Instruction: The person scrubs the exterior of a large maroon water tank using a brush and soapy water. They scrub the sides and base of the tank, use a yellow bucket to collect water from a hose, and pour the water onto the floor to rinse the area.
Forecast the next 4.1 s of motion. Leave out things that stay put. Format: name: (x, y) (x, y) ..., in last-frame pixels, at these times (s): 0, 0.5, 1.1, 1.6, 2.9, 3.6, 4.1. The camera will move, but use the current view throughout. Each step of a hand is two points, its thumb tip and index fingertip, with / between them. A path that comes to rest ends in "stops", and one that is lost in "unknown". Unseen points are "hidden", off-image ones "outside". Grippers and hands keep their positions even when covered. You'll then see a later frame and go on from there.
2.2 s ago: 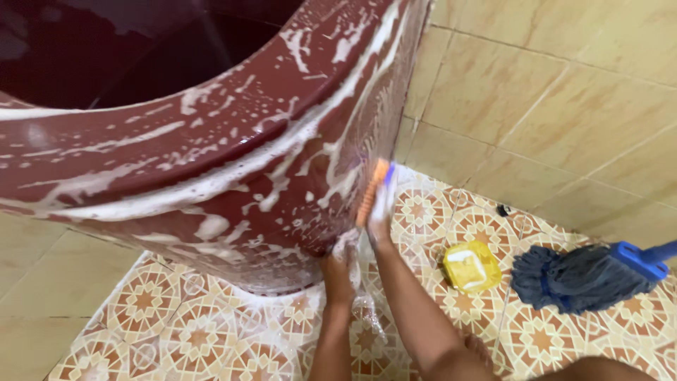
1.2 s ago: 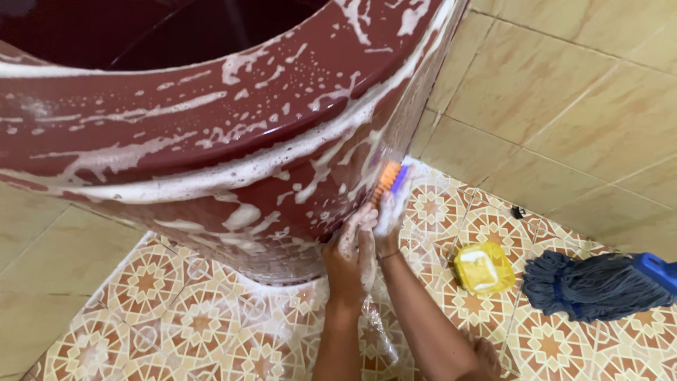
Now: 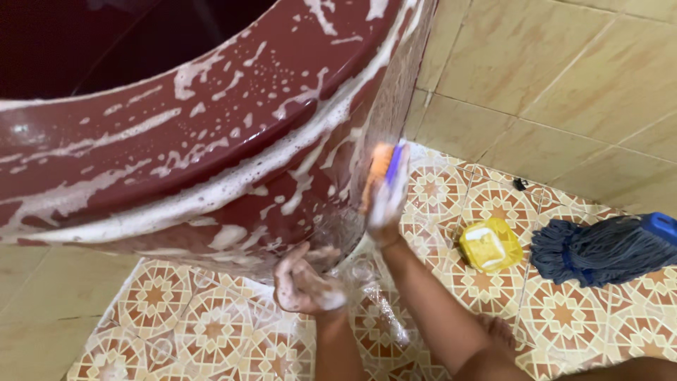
purple scrub brush with orange bristles: (383, 171) (384, 148) (294, 227) (231, 225) (121, 242) (344, 113) outside
left hand: (330, 270)/(305, 248) (306, 264)/(297, 247) unknown
right hand: (384, 180)/(410, 147) (369, 180)/(420, 128) (289, 254)/(306, 218) (233, 258)/(194, 264) (167, 273)/(105, 275) (329, 142)/(374, 91) outside

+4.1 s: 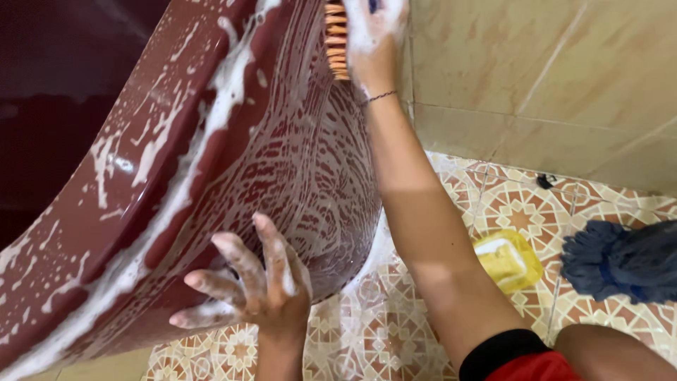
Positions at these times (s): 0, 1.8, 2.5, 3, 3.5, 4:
purple scrub brush with orange bristles: (341, 34) (178, 296) hidden hidden (177, 280) (145, 285)
left hand: (258, 240)/(255, 213) (181, 320)/(140, 302) (206, 269)/(175, 257) (152, 292)/(129, 281) (140, 279)/(128, 255) (158, 282)/(153, 245)
right hand: outside (151, 343)/(92, 328) unknown

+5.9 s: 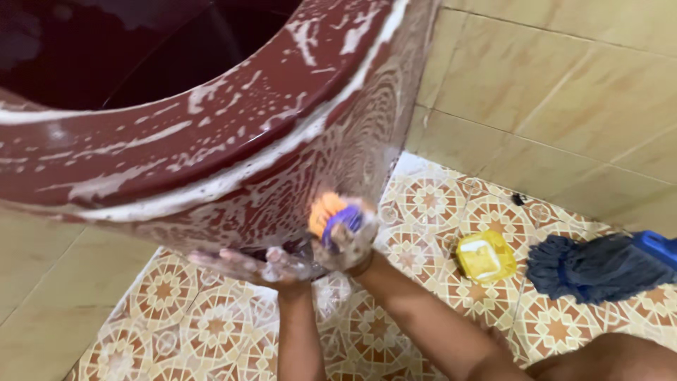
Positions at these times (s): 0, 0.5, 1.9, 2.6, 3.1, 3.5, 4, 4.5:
purple scrub brush with orange bristles: (335, 217) (365, 205) (381, 205) (397, 205) (389, 191) (365, 237) (370, 223) (412, 216)
left hand: (296, 222)/(257, 253) (336, 232)/(321, 249) (314, 232)/(276, 217) (307, 237)/(254, 236) (303, 222)/(236, 215) (300, 227)/(233, 233) (310, 229)/(241, 220) (337, 257)/(288, 246)
right hand: (324, 235)/(351, 220) (345, 225)/(390, 203) (380, 209)/(413, 191) (404, 204)/(426, 187) (381, 200)/(427, 176) (386, 224)/(399, 217) (368, 223)/(401, 214) (404, 224)/(443, 205)

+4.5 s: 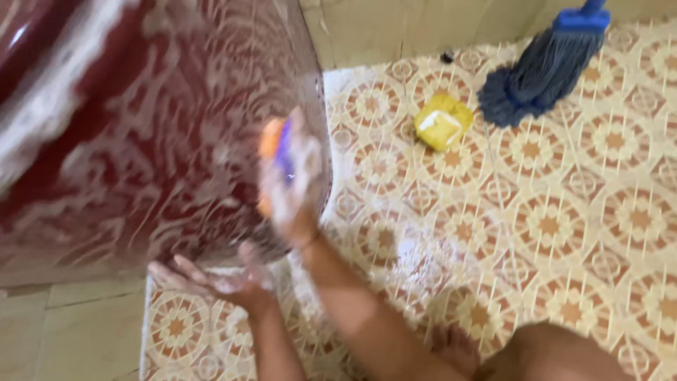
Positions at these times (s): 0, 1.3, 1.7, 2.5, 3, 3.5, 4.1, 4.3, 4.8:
purple scrub brush with orange bristles: (277, 157) (279, 175) (275, 201) (299, 220) (242, 199) (305, 147) (324, 203) (284, 162) (306, 234)
left hand: (247, 238)/(176, 261) (135, 274)/(65, 274) (184, 243)/(129, 250) (174, 261)/(129, 261) (149, 265)/(89, 264) (152, 248)/(104, 239) (190, 259)/(156, 247) (153, 249)/(124, 222) (170, 267)/(139, 257)
right hand: (274, 168)/(299, 126) (278, 162)/(301, 137) (282, 187)/(291, 175) (312, 205)/(311, 202) (244, 211)/(269, 189) (298, 145)/(316, 113) (330, 190)/(357, 173) (292, 169)/(333, 139) (323, 216)/(342, 205)

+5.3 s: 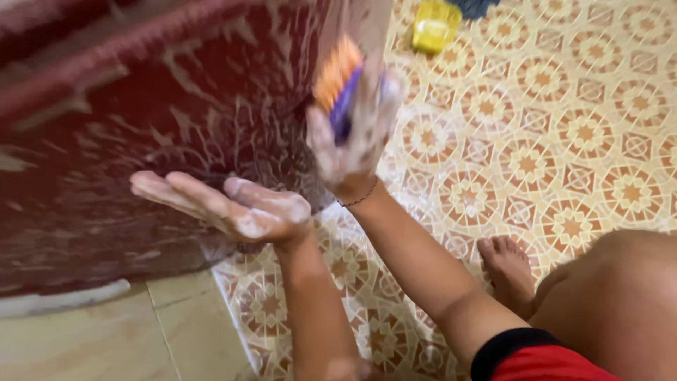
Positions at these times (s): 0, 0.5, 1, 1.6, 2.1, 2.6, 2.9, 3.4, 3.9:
purple scrub brush with orange bristles: (341, 87) (362, 162) (278, 168) (279, 191) (270, 211) (222, 198) (109, 193) outside outside
left hand: (229, 191)/(173, 181) (214, 220)/(165, 209) (158, 236)/(93, 231) (140, 272)/(73, 263) (138, 279)/(80, 271) (139, 299)/(93, 280) (117, 315)/(60, 299) (128, 285)/(78, 282) (112, 321)/(93, 271)
right hand: (319, 120)/(358, 95) (344, 171)/(386, 156) (280, 179)/(271, 180) (272, 190)/(255, 215) (286, 218)/(250, 233) (244, 218)/(208, 229) (118, 235)/(112, 189) (27, 184)/outside outside

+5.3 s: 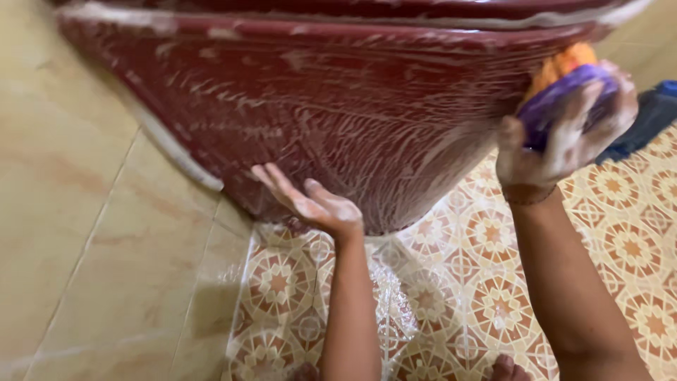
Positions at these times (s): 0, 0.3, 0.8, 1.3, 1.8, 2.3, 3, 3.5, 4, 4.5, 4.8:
purple scrub brush with orange bristles: (566, 95) (306, 124) (295, 186) (321, 190) (406, 198) (472, 172) (468, 135) (471, 141) (490, 166) (503, 97) outside
left hand: (304, 180)/(269, 159) (249, 225)/(212, 224) (260, 236)/(235, 228) (294, 219)/(267, 207) (330, 219)/(321, 203) (430, 223)/(424, 204) (472, 192)/(462, 170) (474, 190)/(466, 167) (463, 182)/(455, 158) (474, 169)/(468, 163) (483, 160)/(465, 155)
right hand: (523, 113)/(600, 76) (310, 151)/(287, 138) (268, 213)/(246, 202) (341, 212)/(323, 210) (406, 217)/(403, 206) (462, 181)/(486, 165) (464, 147)/(462, 131) (465, 154)/(466, 134) (486, 179)/(487, 158) (515, 79)/(504, 64) outside

